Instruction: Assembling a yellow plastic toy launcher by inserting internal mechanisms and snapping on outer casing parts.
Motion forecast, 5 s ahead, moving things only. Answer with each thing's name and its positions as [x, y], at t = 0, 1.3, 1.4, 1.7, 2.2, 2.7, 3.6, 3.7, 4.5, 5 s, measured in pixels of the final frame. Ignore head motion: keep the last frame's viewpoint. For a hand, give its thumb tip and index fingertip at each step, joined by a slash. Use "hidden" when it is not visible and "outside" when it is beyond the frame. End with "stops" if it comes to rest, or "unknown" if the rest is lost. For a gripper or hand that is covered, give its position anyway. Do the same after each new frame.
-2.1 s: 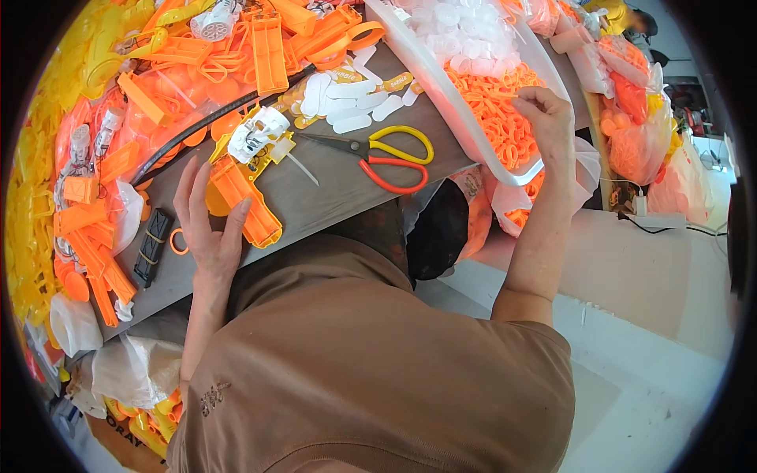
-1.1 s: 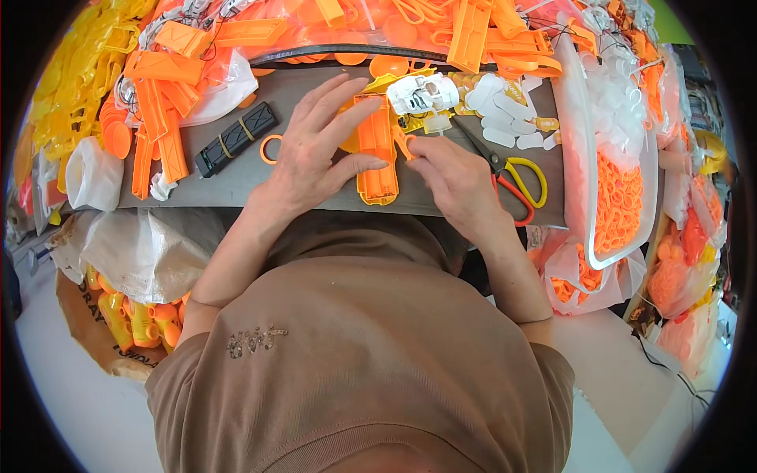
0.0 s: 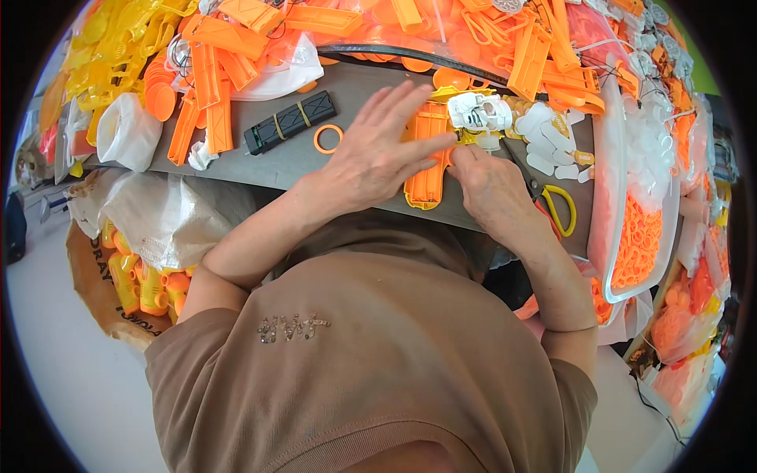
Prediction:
orange ring trigger: hidden [442, 151] [441, 150] [428, 151] [413, 157] [414, 154] [451, 146] [452, 148] [451, 147] [462, 151]
black battery pack with rubber bands: [290, 122] [400, 51] [403, 53] [393, 63] [389, 68] [393, 68] [288, 114] stops
yellow launcher half with white and orange mechanism: [440, 132] [418, 120] [418, 120] [407, 119] [398, 121] [397, 121] [433, 125] [436, 125] [430, 118] [446, 107]
yellow vented casing cover: hidden hidden hidden hidden hidden hidden hidden hidden [106, 24] [430, 166]
left hand: [422, 158]/[440, 132] [417, 84]/[408, 47] [418, 86]/[409, 47] [404, 92]/[393, 49] [393, 94]/[369, 40] [385, 94]/[369, 41] [269, 105]/[267, 89] [211, 49]/[203, 39] [114, 3]/outside [393, 226]/[410, 174]
right hand: [456, 174]/[461, 164] [405, 205]/[414, 170] [405, 205]/[414, 169] [397, 208]/[406, 168] [405, 207]/[402, 171] [405, 206]/[402, 169] [413, 204]/[425, 165] [416, 202]/[429, 165] [427, 193]/[442, 163] [486, 189]/[472, 166]

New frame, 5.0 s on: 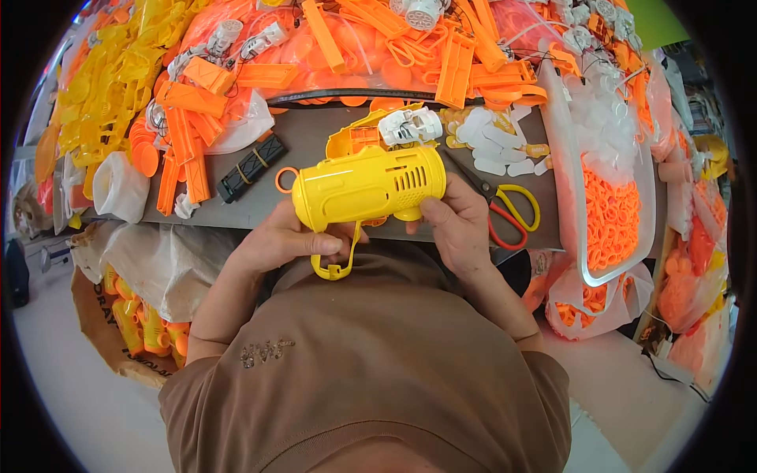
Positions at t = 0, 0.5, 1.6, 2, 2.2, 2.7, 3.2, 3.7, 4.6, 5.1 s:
yellow launcher half with white and orange mechanism: [376, 134] [376, 134] [364, 171] [367, 169] [365, 170] [364, 171] [368, 163] [365, 186] [362, 211] [361, 225]
yellow vented casing cover: [369, 189] [372, 132] [379, 140] [379, 140] [379, 141] [379, 143] [378, 145] [348, 231] [343, 260] [342, 265]
left hand: [339, 247]/[357, 200] [358, 172]/[337, 112] [361, 171]/[357, 114] [362, 172]/[355, 115] [363, 172]/[357, 116] [362, 173]/[361, 117] [361, 180]/[353, 120] [346, 255]/[343, 182] [335, 256]/[329, 189] [343, 263]/[357, 196]
right hand: [426, 200]/[412, 182] [455, 149]/[452, 132] [430, 174]/[434, 145] unknown

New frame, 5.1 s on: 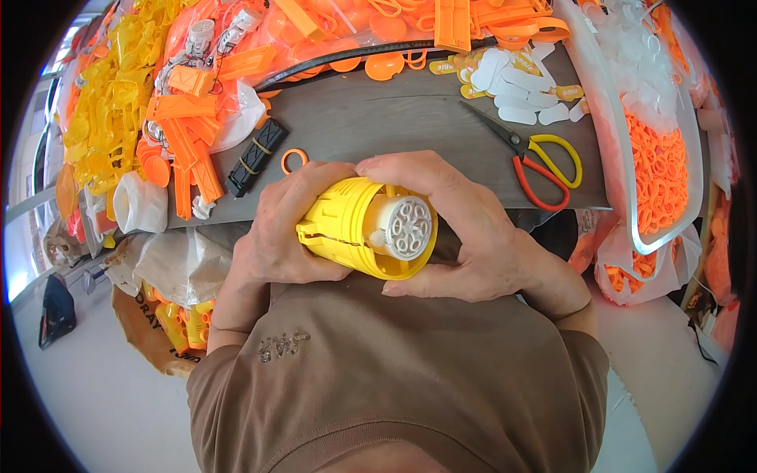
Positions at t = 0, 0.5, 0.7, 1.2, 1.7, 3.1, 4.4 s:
yellow launcher half with white and orange mechanism: [352, 210] [354, 217] [362, 212] [376, 184] [388, 172] [377, 184] [384, 170]
yellow vented casing cover: [348, 254] [351, 258] [356, 252] [370, 222] [375, 213] [369, 220] [384, 202]
left hand: [357, 247]/[356, 172] [358, 258]/[366, 183] [361, 267]/[372, 185] [397, 256]/[389, 159] [389, 229]/[381, 130] [397, 254]/[372, 149] [374, 227]/[351, 132]
right hand: [387, 284]/[367, 171] [404, 283]/[372, 181] [408, 267]/[380, 176] [416, 228]/[401, 150] [414, 211]/[401, 145] [391, 258]/[398, 144] [397, 222]/[417, 139]

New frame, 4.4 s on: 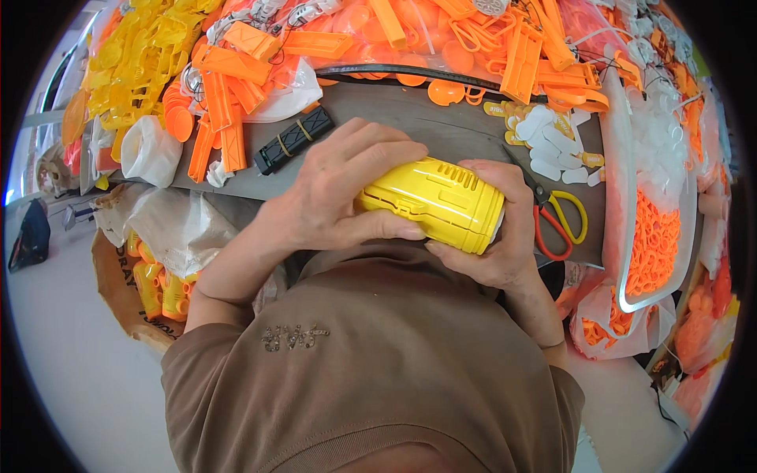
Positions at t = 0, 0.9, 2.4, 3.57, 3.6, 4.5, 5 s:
yellow launcher half with white and orange mechanism: [435, 189] [422, 173] [429, 219] [422, 218] [424, 219] [420, 191] [416, 141]
yellow vented casing cover: [428, 219] [411, 207] [431, 257] [424, 257] [425, 258] [408, 223] [409, 173]
left hand: [413, 239]/[417, 146] [359, 168]/[380, 128] [395, 243]/[413, 209] [396, 263]/[415, 199] [396, 265]/[416, 200] [339, 206]/[371, 142] [340, 127]/[360, 85]
right hand: [428, 239]/[475, 170] [428, 239]/[481, 165] [465, 264]/[458, 182] [435, 278]/[455, 193] [434, 279]/[456, 195] [432, 255]/[489, 175] [429, 215]/[491, 135]

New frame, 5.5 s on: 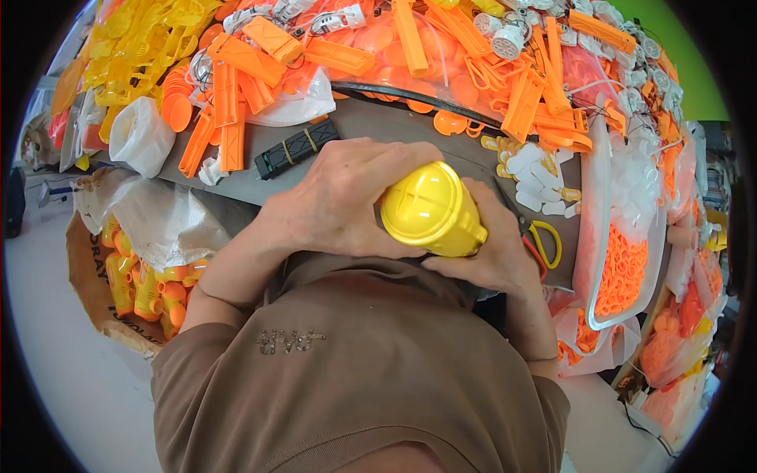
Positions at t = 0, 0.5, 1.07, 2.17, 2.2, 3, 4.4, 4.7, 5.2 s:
orange ring trigger: hidden hidden hidden hidden hidden hidden hidden [425, 236] [416, 202]
yellow launcher half with white and orange mechanism: [422, 189] [442, 165] [444, 190] [426, 210] [428, 214] [445, 183] [417, 178] [419, 185] [397, 174]
yellow vented casing cover: [444, 222] [463, 201] [425, 215] [396, 235] [404, 238] [447, 225] [401, 234] [388, 213] [371, 190]
left hand: [419, 239]/[439, 158] [395, 187]/[378, 131] [405, 187]/[427, 150] [395, 210]/[403, 161] [409, 214]/[422, 160] [357, 194]/[372, 163] [407, 269]/[442, 139] [395, 230]/[416, 155] [372, 209]/[392, 134]
right hand: [428, 262]/[451, 184] [431, 213]/[488, 164] [425, 211]/[470, 172] [409, 231]/[450, 180] [406, 233]/[446, 182] [421, 280]/[445, 197] [417, 231]/[419, 167] [421, 228]/[438, 160] [424, 211]/[422, 206]

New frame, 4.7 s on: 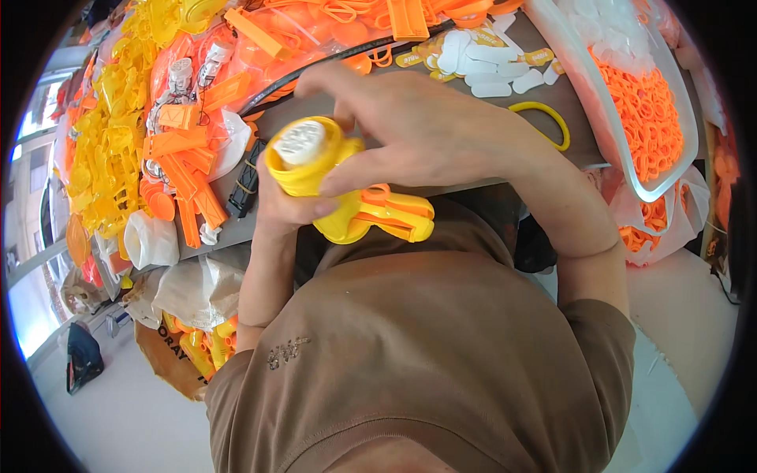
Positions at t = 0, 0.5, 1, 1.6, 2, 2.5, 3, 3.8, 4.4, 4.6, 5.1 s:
orange ring trigger: [376, 190] [345, 165] [333, 183] [291, 172] [301, 193] [302, 214] [320, 178] [319, 186] [307, 171] [297, 168] [284, 117]
yellow launcher half with white and orange mechanism: [337, 148] [310, 153] [291, 165] [266, 160] [256, 162] [249, 184] [275, 161] [258, 176] [270, 159] [264, 157] [303, 167]
yellow vented casing cover: [324, 192] [295, 182] [284, 198] [255, 199] [249, 210] [246, 235] [275, 203] [265, 230] [261, 202] [255, 197] [263, 160]
left hand: [330, 205]/[327, 123] [296, 199]/[293, 121] [282, 219]/[274, 138] [223, 230]/[229, 128] [235, 256]/[228, 127] [246, 283]/[228, 160] [280, 254]/[269, 139] [280, 277]/[240, 151] [257, 255]/[244, 136] [227, 234]/[251, 126] [220, 143]/[248, 108]
right hand: [341, 191]/[329, 116] [356, 168]/[356, 164] [352, 187]/[342, 173] [376, 244]/[358, 144] [375, 261]/[370, 162] [401, 302]/[370, 186] [337, 194]/[320, 166] [367, 213]/[355, 152] [365, 219]/[352, 139] [389, 238]/[368, 132] [326, 102]/[326, 101]

